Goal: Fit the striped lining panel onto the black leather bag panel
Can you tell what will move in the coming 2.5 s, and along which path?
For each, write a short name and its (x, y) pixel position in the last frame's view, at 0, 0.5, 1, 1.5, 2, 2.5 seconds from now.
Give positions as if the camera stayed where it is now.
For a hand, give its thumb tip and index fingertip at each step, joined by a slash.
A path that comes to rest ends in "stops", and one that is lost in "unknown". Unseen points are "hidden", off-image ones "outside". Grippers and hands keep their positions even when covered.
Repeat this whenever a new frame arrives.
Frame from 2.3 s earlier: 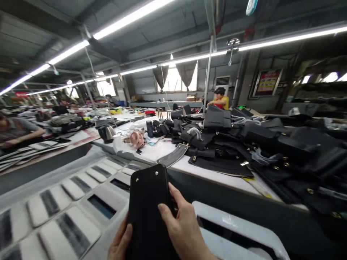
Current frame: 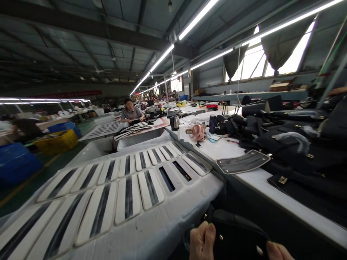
black leather bag panel with metal studs: (239, 238) outside outside outside (217, 253) outside
left hand: (210, 226)/(211, 246) (207, 237)/(205, 257) (252, 243)/(256, 236) outside/(243, 256) unknown

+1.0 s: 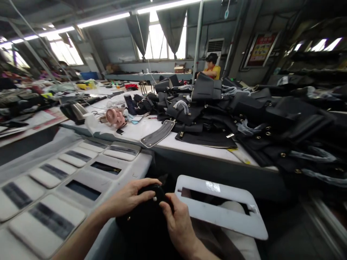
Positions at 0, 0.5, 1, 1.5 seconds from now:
black leather bag panel with metal studs: (144, 225) (136, 240) (131, 222) (141, 240)
left hand: (155, 191)/(160, 183) (156, 207)/(153, 204) unknown
right hand: (164, 202)/(161, 203) (158, 215)/(158, 225) (188, 222)/(180, 204) (157, 214)/(159, 205)

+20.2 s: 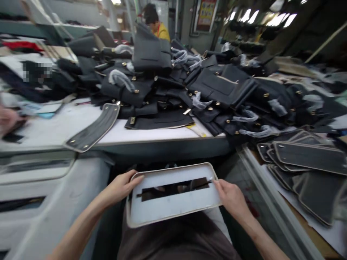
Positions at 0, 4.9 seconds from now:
right hand: (214, 183)/(216, 191) (213, 183)/(213, 183)

